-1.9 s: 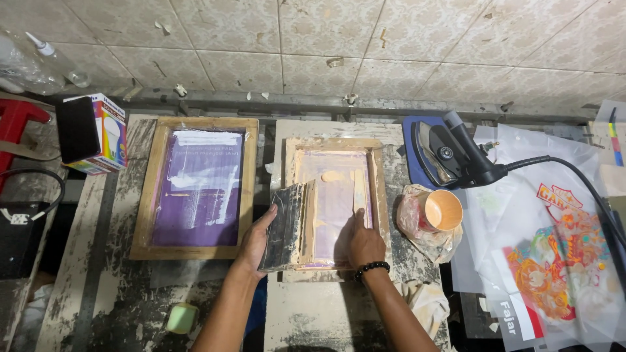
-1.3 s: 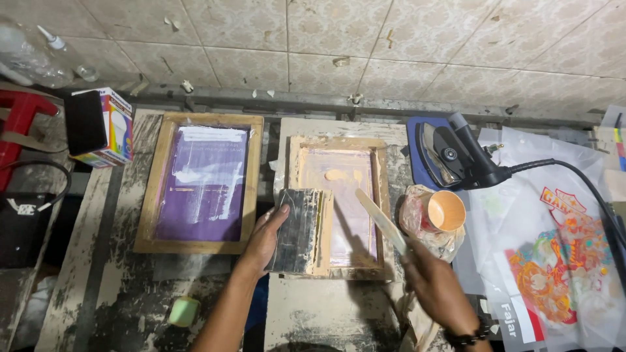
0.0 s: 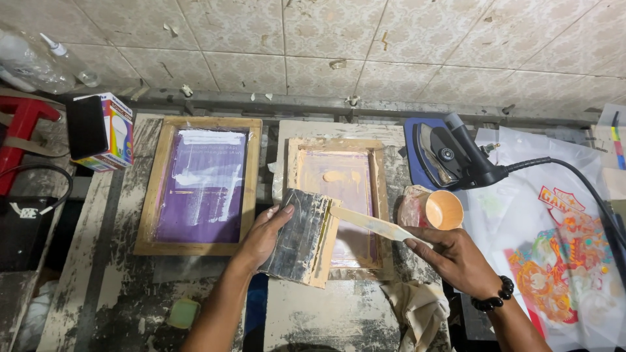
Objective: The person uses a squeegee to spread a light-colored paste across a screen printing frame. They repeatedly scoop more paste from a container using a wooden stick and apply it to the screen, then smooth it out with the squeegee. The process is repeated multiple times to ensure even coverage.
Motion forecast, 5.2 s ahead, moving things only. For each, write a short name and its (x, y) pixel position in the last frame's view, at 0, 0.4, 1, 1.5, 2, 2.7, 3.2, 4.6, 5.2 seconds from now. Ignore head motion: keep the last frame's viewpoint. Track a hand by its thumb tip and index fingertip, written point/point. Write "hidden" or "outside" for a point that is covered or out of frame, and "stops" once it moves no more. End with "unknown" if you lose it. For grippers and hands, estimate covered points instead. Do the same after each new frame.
dark squeegee with paste-coated blade: (300, 238) (299, 233) (296, 227) (277, 226) (274, 223) (278, 227) (302, 246) (386, 187) (365, 164)
flat wooden stick: (377, 226) (372, 245) (369, 282) (346, 207) (330, 198) (392, 233) (479, 241) (447, 230) (447, 230)
left hand: (290, 210)/(279, 204) (288, 205)/(280, 201) (285, 198)/(280, 197) (264, 200)/(265, 198) (265, 199)/(256, 201) (266, 201)/(264, 202) (286, 222)/(274, 223) (320, 241)/(314, 238) (306, 228)/(295, 215)
right hand: (412, 245)/(399, 232) (408, 261)/(392, 249) (404, 291)/(388, 287) (372, 238)/(364, 219) (353, 232)/(340, 214) (425, 264)/(411, 251) (498, 275)/(494, 257) (386, 195)/(393, 198) (359, 164)/(365, 174)

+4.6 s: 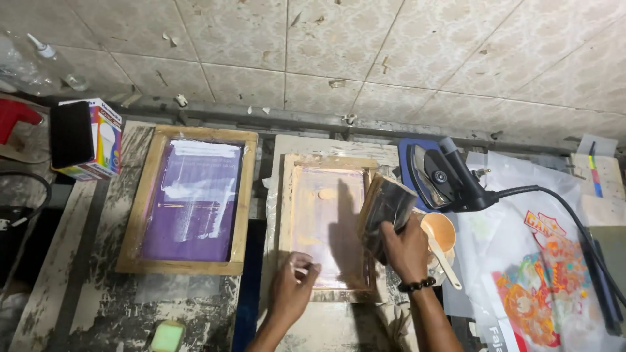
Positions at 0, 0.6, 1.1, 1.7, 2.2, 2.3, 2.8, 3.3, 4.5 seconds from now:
dark squeegee with paste-coated blade: (385, 213) (363, 187) (320, 190) (327, 229) (331, 221) (329, 229) (330, 210) (333, 206) (333, 212)
left hand: (318, 265)/(310, 262) (302, 251)/(291, 237) (300, 249)/(292, 237) stops
right hand: (386, 222)/(392, 224) (357, 187)/(362, 197) (333, 203)/(330, 192) (338, 231)/(325, 222) (332, 249)/(327, 213) (335, 239)/(328, 220) (336, 213)/(327, 203) (335, 210)/(332, 196) (341, 224)/(333, 201)

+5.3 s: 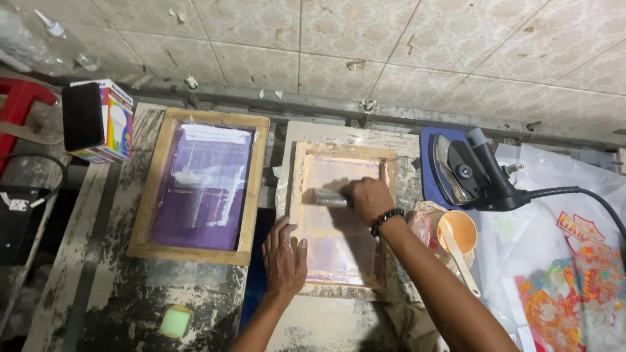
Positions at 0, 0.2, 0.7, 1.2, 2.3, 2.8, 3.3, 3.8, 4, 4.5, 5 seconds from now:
dark squeegee with paste-coated blade: (341, 198) (338, 237) (340, 214) (338, 180) (346, 195) (334, 206) (342, 199) (344, 183) (336, 178) (342, 223) (346, 207)
right hand: (348, 192)/(350, 197) (342, 237)/(338, 231) (345, 231)/(338, 205) (346, 182)/(352, 188) (351, 191)/(344, 184) (342, 205)/(340, 202) (344, 195)/(341, 186) (355, 178)/(343, 175) (341, 180)/(340, 178) (353, 226)/(357, 233) (351, 203)/(345, 196)

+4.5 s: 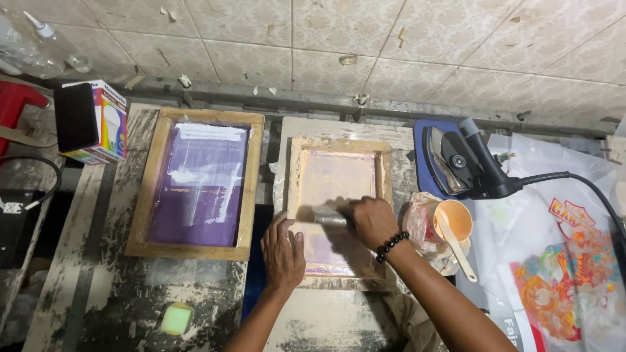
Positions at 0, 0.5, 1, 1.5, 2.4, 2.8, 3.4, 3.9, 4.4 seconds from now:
dark squeegee with paste-coated blade: (339, 218) (343, 202) (334, 205) (336, 184) (333, 228) (336, 189) (338, 186) (339, 190) (342, 180)
right hand: (350, 221)/(355, 227) (347, 198)/(342, 191) (346, 208)/(345, 214) (348, 192)/(341, 187) (342, 233)/(346, 235) (345, 198)/(337, 193) (351, 191)/(352, 191) (351, 199)/(349, 203) (352, 186)/(353, 187)

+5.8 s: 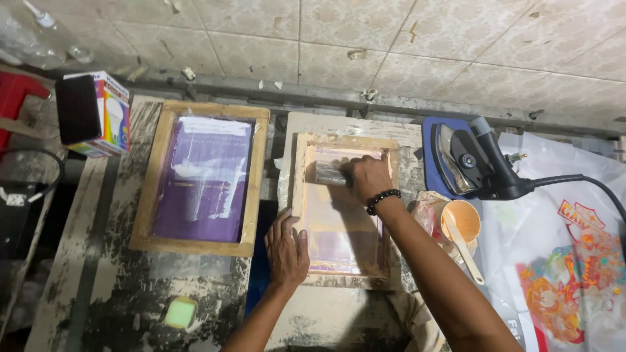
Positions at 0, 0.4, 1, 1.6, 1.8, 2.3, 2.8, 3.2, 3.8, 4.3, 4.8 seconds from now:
dark squeegee with paste-coated blade: (341, 174) (339, 231) (350, 177) (338, 233) (339, 232) (365, 219) (346, 236) (346, 227) (346, 164) (374, 156) (381, 208)
left hand: (301, 230)/(300, 221) (298, 230)/(300, 221) (302, 231)/(300, 222) (297, 231)/(299, 221) (298, 230)/(300, 221) (298, 230)/(300, 222) (298, 230)/(300, 221) (299, 230)/(302, 219) (298, 229)/(302, 218) (303, 233)/(301, 222) (357, 255)/(352, 246)
right hand: (353, 180)/(352, 180) (353, 235)/(351, 232) (362, 183)/(357, 180) (350, 243)/(352, 240) (353, 241)/(355, 237) (379, 235)/(374, 222) (353, 251)/(350, 235) (352, 237)/(345, 217) (360, 170)/(359, 156) (384, 175)/(386, 154) (368, 219)/(384, 215)

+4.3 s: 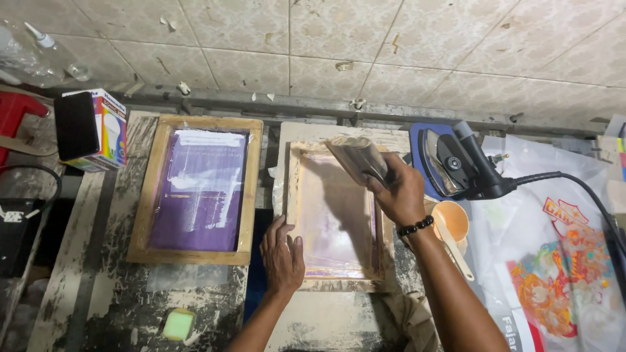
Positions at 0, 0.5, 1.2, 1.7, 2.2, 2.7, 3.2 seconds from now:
dark squeegee with paste-coated blade: (362, 161) (370, 211) (330, 224) (324, 229) (322, 219) (324, 221) (323, 226)
flat wooden stick: (453, 245) (453, 245) (453, 245) (445, 229) (398, 265) (385, 275) (385, 268)
left hand: (297, 238)/(294, 228) (349, 258)/(345, 250) (308, 227)/(314, 226) (301, 213)/(288, 208) (299, 197)/(288, 190) (305, 198)/(293, 188) (304, 201)/(292, 189)
right hand: (372, 179)/(373, 158) (358, 221)/(373, 217) (323, 298)/(341, 267) (452, 251)/(454, 241) (440, 289)/(422, 274) (427, 289)/(409, 282) (424, 282)/(408, 271)

